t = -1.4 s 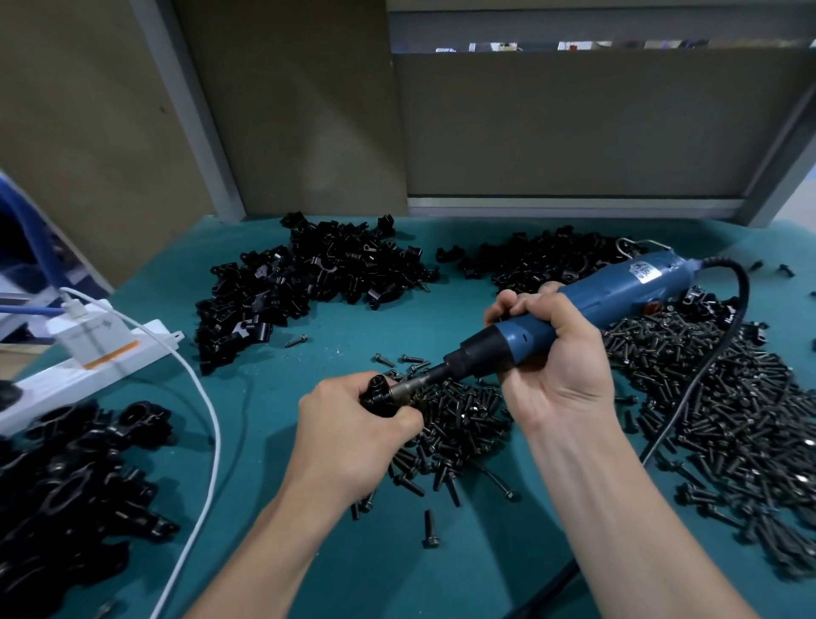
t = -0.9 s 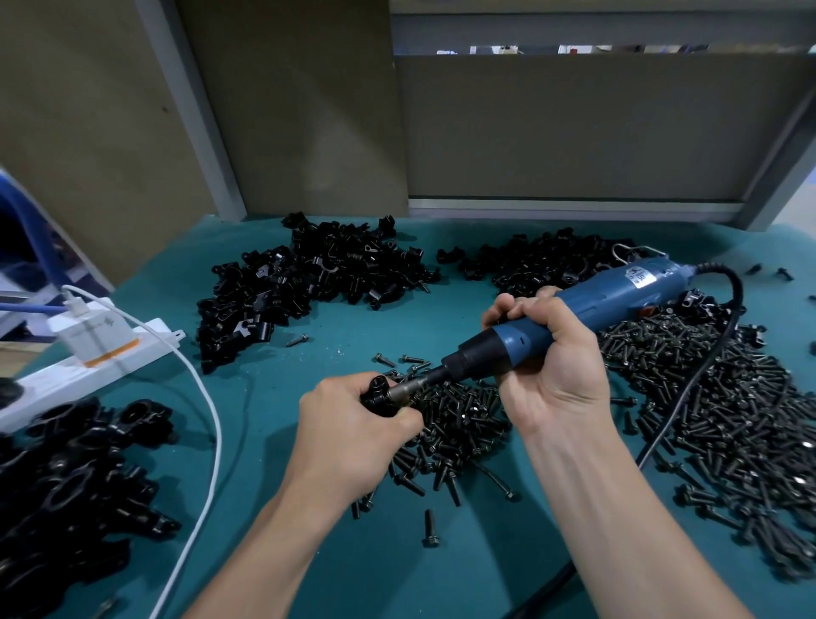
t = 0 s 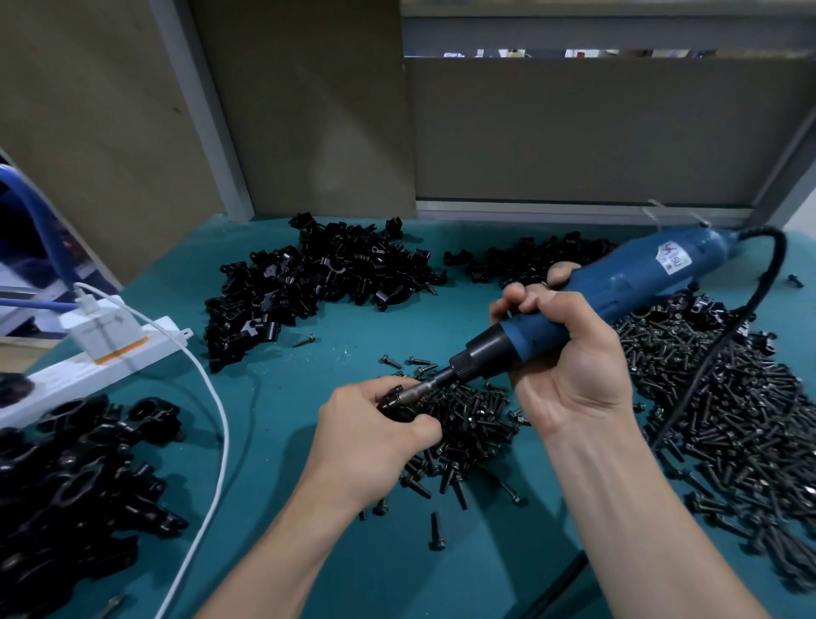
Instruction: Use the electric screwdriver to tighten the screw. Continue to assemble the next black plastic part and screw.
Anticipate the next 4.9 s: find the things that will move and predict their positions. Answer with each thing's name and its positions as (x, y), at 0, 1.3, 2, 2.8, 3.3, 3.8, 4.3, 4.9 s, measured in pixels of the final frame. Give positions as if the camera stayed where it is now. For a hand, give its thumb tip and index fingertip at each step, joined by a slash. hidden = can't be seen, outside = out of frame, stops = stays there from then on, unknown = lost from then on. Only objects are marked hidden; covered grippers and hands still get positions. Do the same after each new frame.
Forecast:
blue electric screwdriver: (580, 304) (541, 365) stops
black plastic clamp: (395, 405) (375, 378) (401, 390) (439, 409) (450, 417) (449, 413) (448, 412) (403, 384)
dark metal screw: hidden hidden (480, 410) (475, 415) (484, 418) (478, 408) (476, 412) (435, 372)
left hand: (431, 424)/(434, 394) (406, 398)/(401, 370) (436, 395)/(419, 377) (469, 440)/(461, 410) (483, 457)/(474, 413) (485, 446)/(478, 412) (481, 446)/(476, 413) (434, 396)/(432, 392)
right hand: (521, 299)/(548, 280) (487, 456)/(520, 467) (478, 416)/(477, 411) (474, 410)/(483, 398) (480, 382)/(498, 444) (482, 401)/(493, 430) (482, 412)/(482, 426) (550, 384)/(548, 402)

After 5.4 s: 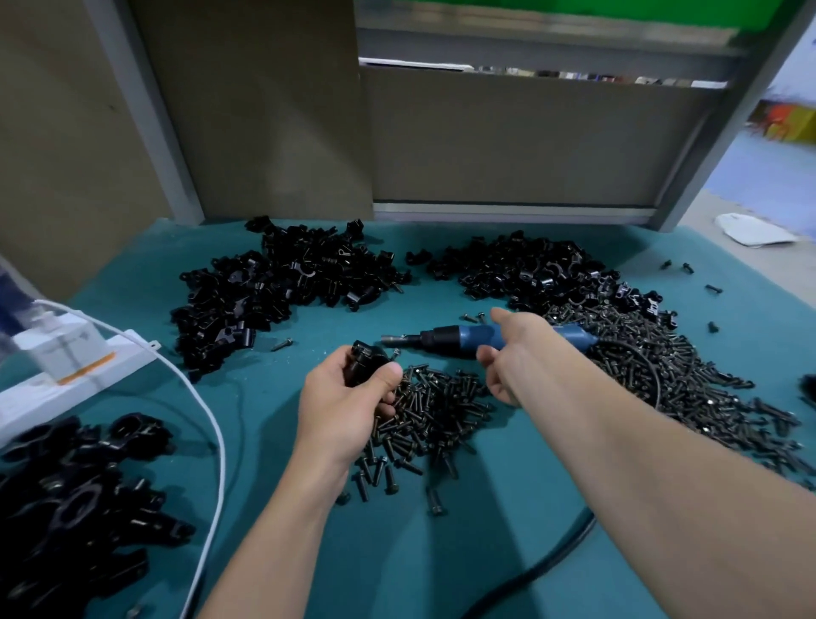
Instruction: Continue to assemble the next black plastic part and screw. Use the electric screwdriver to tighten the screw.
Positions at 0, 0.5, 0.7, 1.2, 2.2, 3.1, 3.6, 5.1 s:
blue electric screwdriver: (491, 338) (501, 341) (530, 330) (568, 322) (575, 289) (560, 299) (568, 285) (526, 311)
black plastic clamp: (365, 364) (336, 362) (338, 363) (367, 370) (402, 386) (395, 404) (397, 406) (374, 389)
dark metal screw: (393, 355) (365, 348) (368, 350) (396, 360) hidden hidden hidden hidden
left hand: (392, 366)/(387, 368) (365, 360)/(360, 361) (365, 363)/(360, 364) (398, 374)/(389, 372) (425, 379)/(424, 397) (400, 371)/(407, 420) (403, 373)/(407, 423) (381, 362)/(376, 388)
right hand: (491, 316)/(492, 329) (503, 315)/(517, 332) (546, 294)/(543, 314) (534, 270)/(537, 267) (526, 268)/(544, 260) (520, 268)/(536, 263) (521, 260)/(538, 255) (551, 258)/(503, 280)

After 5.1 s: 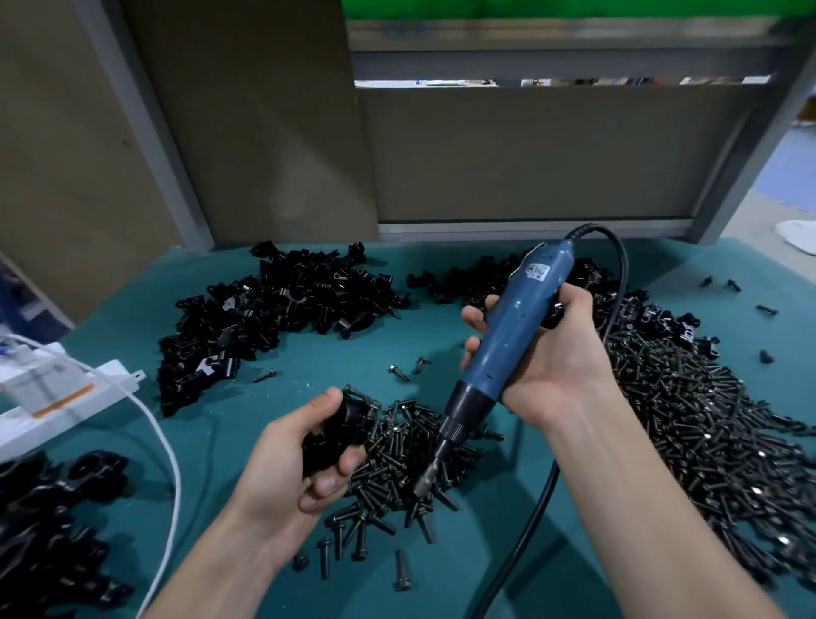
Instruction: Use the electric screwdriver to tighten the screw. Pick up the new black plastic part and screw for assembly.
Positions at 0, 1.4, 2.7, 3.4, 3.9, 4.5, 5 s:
blue electric screwdriver: (506, 342) (525, 334) (544, 326) (549, 317) (554, 320) (523, 327) (517, 339)
black plastic clamp: (338, 430) (357, 432) (367, 431) (370, 432) (385, 438) (347, 432) (276, 397)
left hand: (345, 399)/(342, 427) (355, 396)/(364, 436) (391, 422)/(366, 457) (393, 425)/(366, 465) (402, 454)/(390, 419) (386, 426)/(372, 411) (262, 371)/(291, 382)
right hand: (546, 279)/(491, 305) (511, 278)/(516, 280) (510, 296)/(538, 291) (507, 293)/(533, 279) (510, 302)/(530, 283) (596, 257)/(515, 288) (573, 275)/(508, 293)

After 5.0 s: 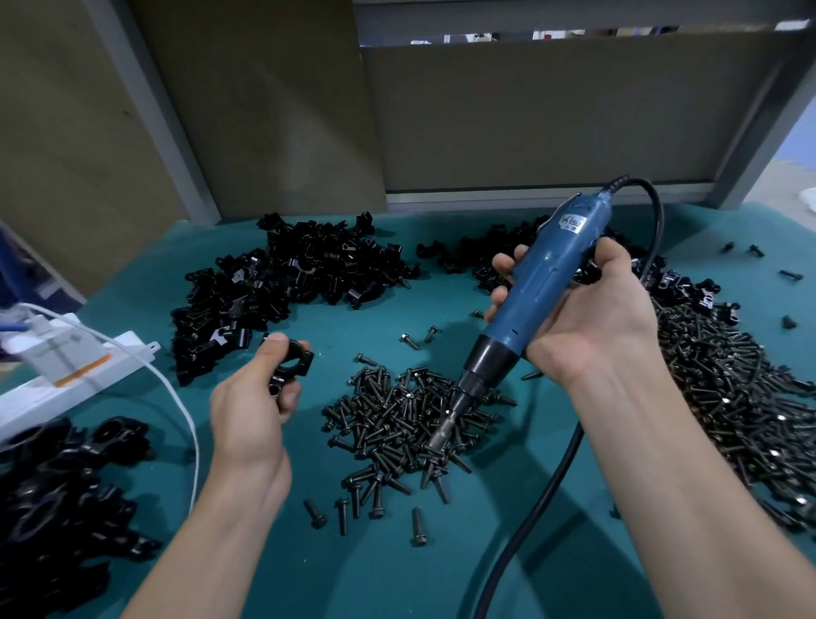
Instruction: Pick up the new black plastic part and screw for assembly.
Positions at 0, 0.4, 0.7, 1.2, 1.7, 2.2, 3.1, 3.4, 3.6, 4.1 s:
blue electric screwdriver: (532, 300) (507, 346) (516, 373) (537, 388) stops
black plastic clamp: (288, 364) (291, 357) (304, 366) (282, 361) (274, 355) (279, 357) (349, 369) (350, 362) (362, 362) (365, 368)
dark metal screw: hidden hidden hidden hidden hidden hidden (389, 368) (398, 360) (418, 340) (403, 360)
left hand: (273, 338)/(302, 349) (278, 342)/(307, 353) (312, 347)/(321, 354) (301, 348)/(302, 354) (307, 350)/(292, 341) (308, 348)/(298, 339) (392, 376)/(374, 347) (389, 372)/(379, 342) (394, 384)/(386, 334) (404, 398)/(391, 358)
right hand: (590, 235)/(521, 256) (492, 311)/(493, 313) (504, 337)/(527, 365) (412, 358)/(384, 368) (376, 361)/(377, 371) (392, 371)/(368, 380) (393, 374)/(381, 360) (410, 368)/(382, 347) (420, 350)/(410, 337) (412, 367)/(415, 354)

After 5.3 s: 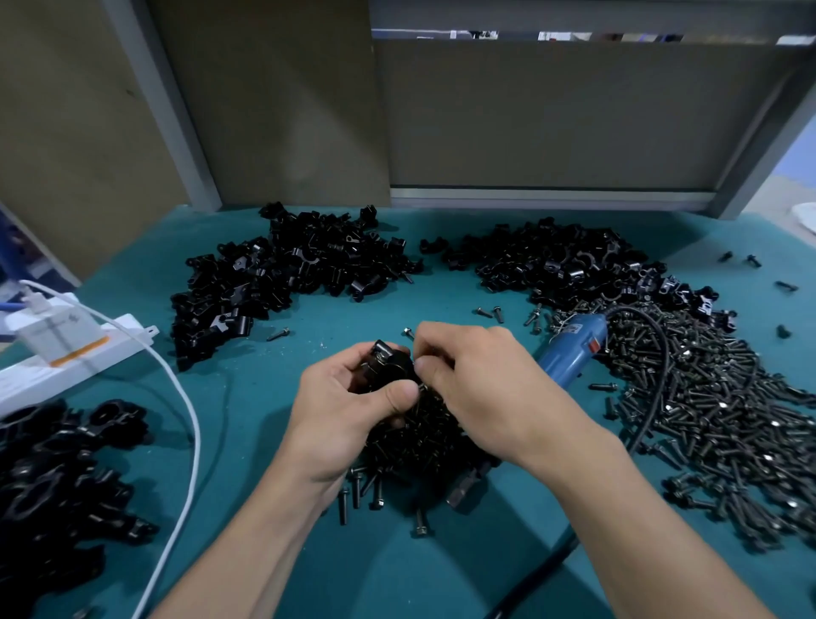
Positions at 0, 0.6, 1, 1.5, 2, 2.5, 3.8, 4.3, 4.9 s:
black plastic clamp: (386, 369) (391, 374) (388, 370) (390, 369) (394, 373) (406, 380) (395, 379) (397, 373) (393, 370)
left hand: (423, 391)/(416, 356) (431, 397)/(420, 370) (432, 394)/(417, 364) (424, 384)/(410, 358) (426, 393)/(420, 361) (435, 394)/(423, 393) (422, 408)/(424, 375) (429, 398)/(423, 370) (424, 393)/(422, 372)
right hand: (418, 354)/(428, 374) (424, 367)/(438, 389) (421, 355)/(434, 380) (434, 334)/(447, 364) (454, 346)/(460, 388) (430, 361)/(446, 389) (429, 384)/(435, 387) (428, 374)/(436, 383) (428, 363)/(430, 382)

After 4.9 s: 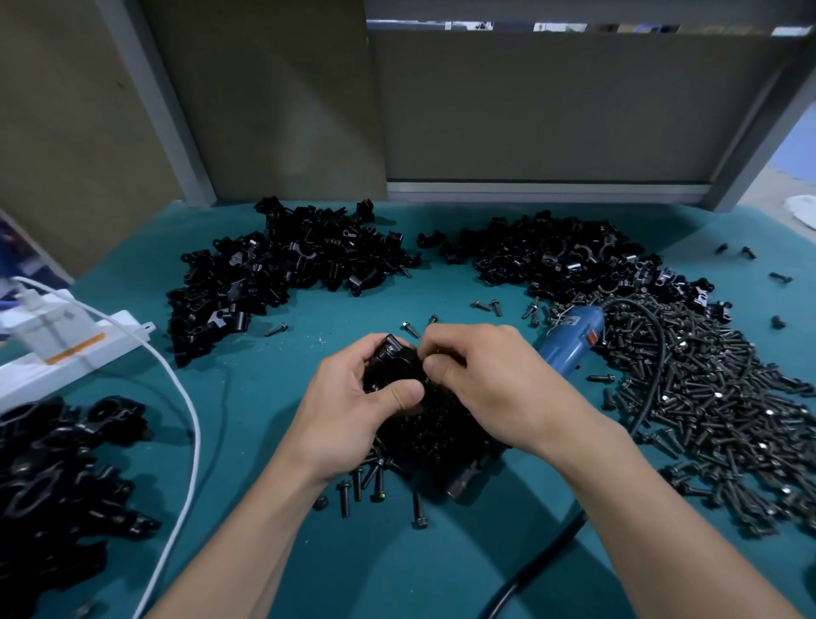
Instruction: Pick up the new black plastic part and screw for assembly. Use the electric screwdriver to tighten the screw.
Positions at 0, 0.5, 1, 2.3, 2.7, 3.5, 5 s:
blue electric screwdriver: (539, 376) (539, 376) (539, 376) (551, 277) (561, 265) (568, 261) (570, 261)
black plastic clamp: (393, 364) (391, 364) (374, 357) (369, 367) (372, 372) (381, 383) (381, 393)
left hand: (424, 386)/(422, 366) (421, 387)/(418, 362) (409, 364)/(389, 355) (402, 375)/(382, 359) (392, 395)/(377, 390) (403, 422)/(400, 408) (386, 430)/(375, 423)
right hand: (428, 357)/(430, 375) (424, 344)/(451, 384) (548, 346)/(560, 375) (514, 246)/(523, 240) (555, 224)/(554, 232) (534, 244)/(551, 237) (530, 255)/(543, 236)

